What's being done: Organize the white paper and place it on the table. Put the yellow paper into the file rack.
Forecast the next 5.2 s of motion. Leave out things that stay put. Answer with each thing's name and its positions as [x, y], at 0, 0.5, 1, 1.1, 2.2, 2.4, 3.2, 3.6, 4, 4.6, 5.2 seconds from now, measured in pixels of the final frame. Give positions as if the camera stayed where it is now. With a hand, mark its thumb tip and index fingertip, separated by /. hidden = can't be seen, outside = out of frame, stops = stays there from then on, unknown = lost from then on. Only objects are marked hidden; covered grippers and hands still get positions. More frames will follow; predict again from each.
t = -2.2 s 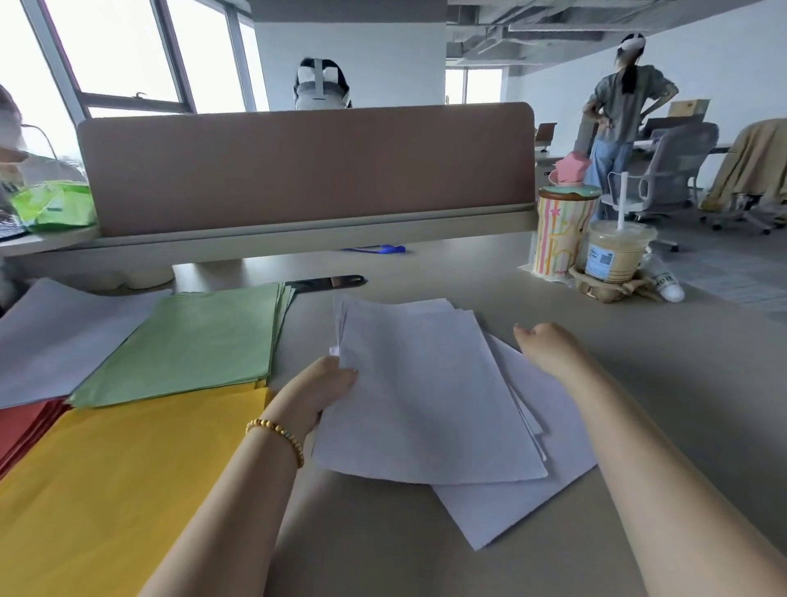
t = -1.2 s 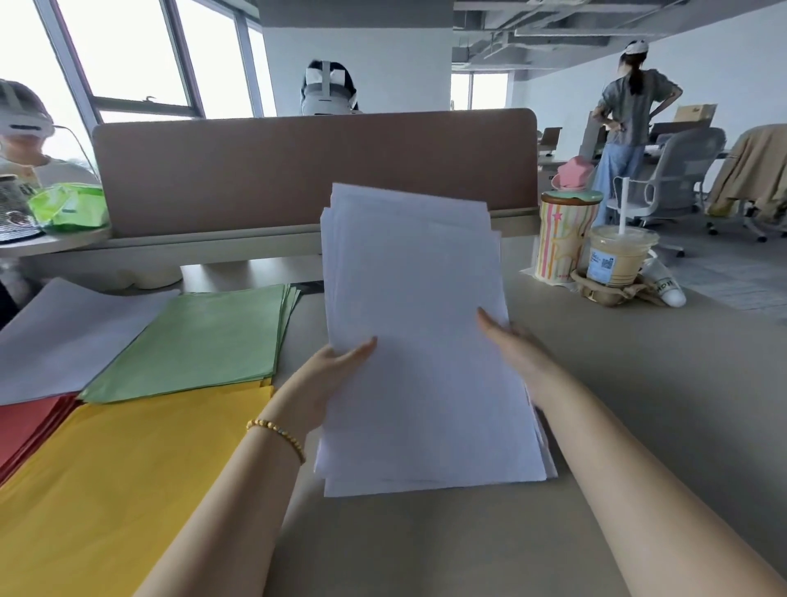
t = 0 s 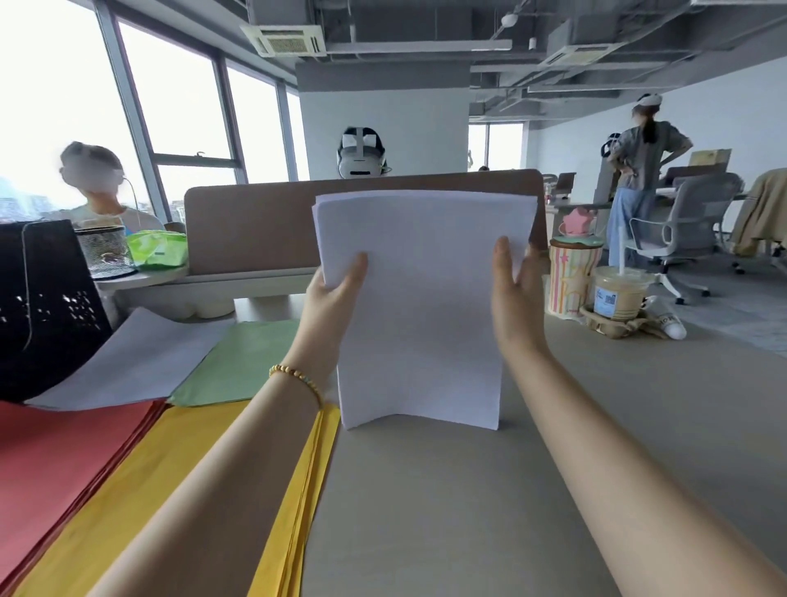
white paper stack: [422, 308] [325, 314] [87, 334] [56, 337] outside stops
yellow paper stack: [172, 480] [172, 480] [172, 480] [172, 480] [172, 480] [278, 516] [302, 521] [301, 523] [270, 459] [280, 434] [295, 516]
left hand: [365, 253]/[368, 257] [275, 270]/[292, 284] [59, 394]/[88, 380] [32, 394]/[61, 381] [171, 415]/[175, 397] [183, 465]/[175, 448] [198, 478]/[191, 444] [202, 469]/[193, 435] [145, 414]/[154, 426] [148, 404]/[164, 405] [182, 474]/[188, 474]
right hand: [502, 238]/[520, 225] [415, 308]/[406, 319] [217, 338]/[228, 344] [188, 357]/[202, 352] [273, 400]/[291, 391] [305, 436]/[336, 420] [290, 434]/[328, 435] [289, 443]/[318, 438] [287, 336]/[301, 350] [295, 373]/[324, 371] [319, 459]/[360, 433]

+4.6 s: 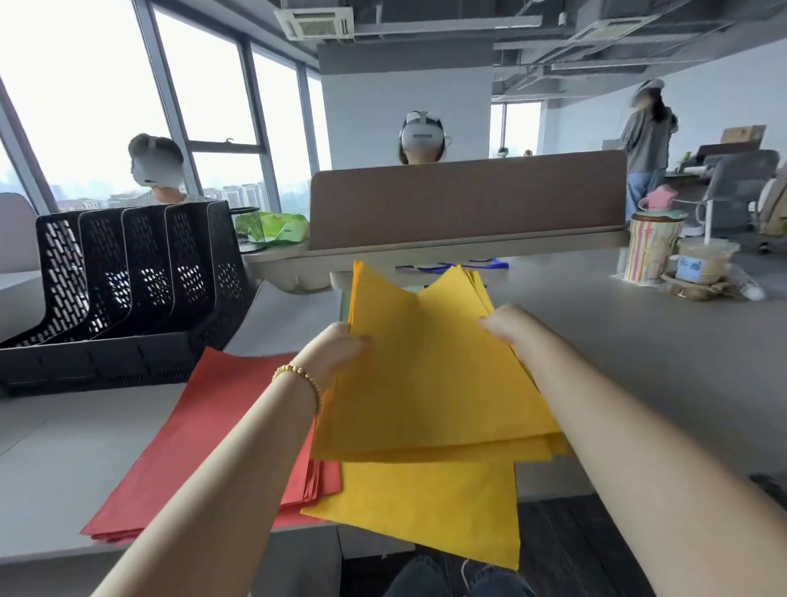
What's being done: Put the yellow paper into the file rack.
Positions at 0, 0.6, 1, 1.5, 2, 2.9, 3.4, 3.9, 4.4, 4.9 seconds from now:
yellow paper stack: [428, 375] [440, 442] [438, 370] [418, 221] [417, 283] [425, 294] [428, 275] [360, 280] [105, 229] outside
left hand: [370, 340]/[374, 342] [389, 395]/[386, 398] [388, 350]/[388, 341] [365, 276]/[365, 265] [355, 233]/[351, 230] [375, 256]/[382, 261] [393, 239]/[403, 241] [317, 236]/[327, 237] [47, 200]/[79, 205] outside
right hand: [480, 317]/[490, 318] [493, 384]/[513, 368] [492, 304]/[487, 301] [489, 209]/[485, 224] [508, 188]/[515, 202] [496, 233]/[486, 252] [501, 267]/[488, 292] [435, 266]/[430, 270] [164, 277]/[188, 263] outside/[9, 278]

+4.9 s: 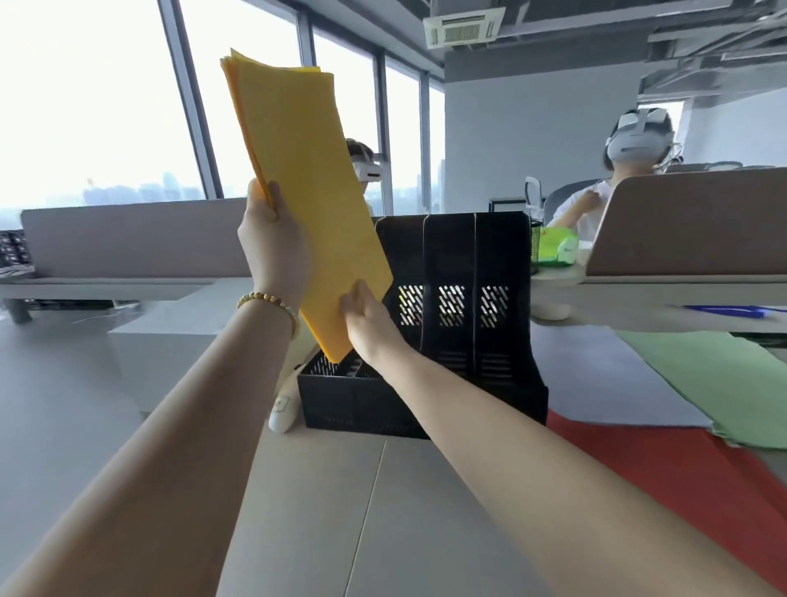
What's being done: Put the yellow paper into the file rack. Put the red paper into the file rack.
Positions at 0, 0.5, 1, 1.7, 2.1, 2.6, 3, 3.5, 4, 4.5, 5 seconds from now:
yellow paper stack: [310, 203] [267, 177] [316, 255] [342, 298] [333, 284] [356, 320] stops
red paper stack: [682, 486] [682, 486] [682, 486] [682, 486] [682, 486] [682, 486] [673, 555] [704, 580] [705, 565] [745, 334] [724, 395]
left hand: [263, 184]/[287, 200] [227, 172]/[249, 176] [275, 239]/[297, 244] [312, 312]/[315, 286] [336, 332]/[291, 292] [527, 425]/[531, 382] [614, 502]/[563, 473] [652, 530]/[592, 476] [665, 516]/[583, 451] [696, 342]/[678, 316] [665, 362]/[694, 360]
right hand: [340, 295]/[341, 296] [311, 286]/[306, 279] [364, 348]/[355, 310] [383, 347]/[364, 321] [433, 355]/[413, 327] [674, 452]/[640, 401] outside outside outside outside outside

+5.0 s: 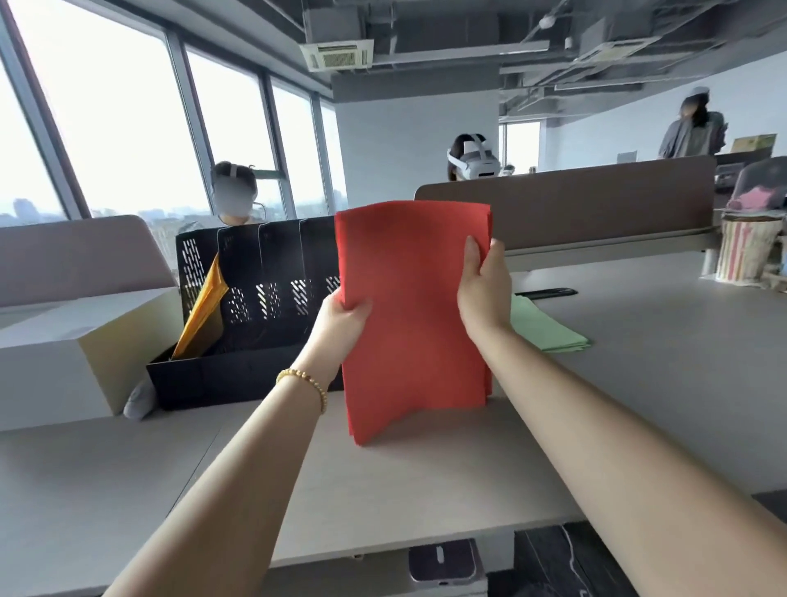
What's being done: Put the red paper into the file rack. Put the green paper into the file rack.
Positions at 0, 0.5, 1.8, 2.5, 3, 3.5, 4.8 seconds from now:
red paper stack: [412, 314] [296, 290] [173, 247] [245, 277] [256, 283] [248, 305] [248, 305]
green paper stack: [544, 325] [544, 325] [544, 325] [544, 325] [544, 325] [544, 325] [518, 338]
left hand: [372, 297]/[380, 292] [229, 249]/[243, 241] [111, 233]/[130, 227] [223, 270]/[234, 264] [243, 305]/[232, 271] [374, 345]/[383, 320] [457, 333]/[463, 338]
right hand: [475, 235]/[474, 248] [348, 265]/[351, 239] [220, 317]/[221, 320] [266, 314]/[258, 300] [296, 313]/[288, 302] [441, 363]/[430, 339] [535, 344]/[534, 347]

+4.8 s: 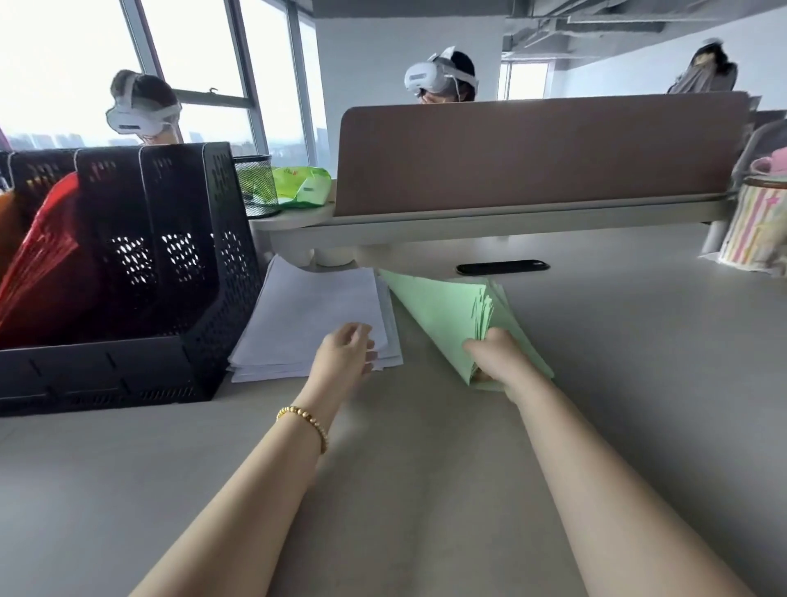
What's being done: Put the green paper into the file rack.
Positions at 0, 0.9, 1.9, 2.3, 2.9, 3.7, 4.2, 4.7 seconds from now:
green paper stack: [465, 322] [417, 396] [383, 305] [325, 280] [298, 304] outside [7, 164] [142, 200]
left hand: [363, 326]/[373, 331] [362, 370]/[364, 375] [304, 287]/[315, 274] [147, 165]/[183, 174] [171, 324]/[195, 304] outside outside [43, 200]/[67, 197]
right hand: [471, 345]/[467, 350] [469, 341]/[483, 332] [444, 303]/[444, 294] [389, 177]/[396, 174] [324, 220]/[338, 233] [34, 258]/[44, 277] [45, 241]/[64, 251] [146, 276]/[117, 268]

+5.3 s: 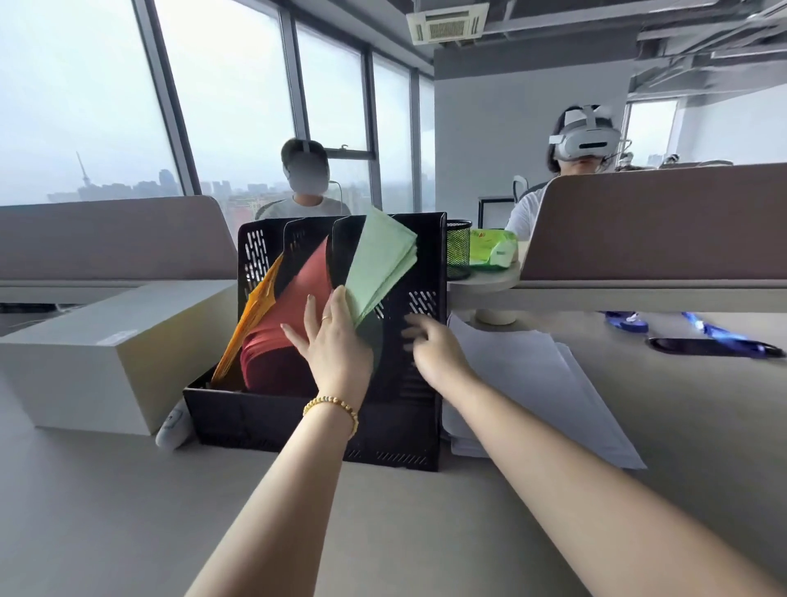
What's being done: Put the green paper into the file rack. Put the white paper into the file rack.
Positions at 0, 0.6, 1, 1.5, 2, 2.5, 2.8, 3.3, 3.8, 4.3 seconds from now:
white paper stack: [535, 388] [535, 388] [546, 396] [552, 395] [568, 402] [679, 507] [688, 558] [709, 496] outside outside
green paper stack: [378, 277] [362, 321] stops
left hand: [346, 333]/[336, 284] [505, 423]/[515, 393] [528, 432]/[501, 409] [538, 435]/[502, 413] [536, 416]/[510, 418] [528, 456]/[523, 435] [556, 466]/[555, 453] [559, 413]/[580, 400] [565, 320]/[501, 297] [573, 354]/[577, 346]
right hand: [418, 339]/[401, 319] [561, 414]/[538, 385] [610, 438]/[607, 424] [617, 418]/[608, 426] [613, 434]/[597, 409] outside/[723, 501] [749, 449]/[695, 457] [720, 445]/[701, 456] outside outside

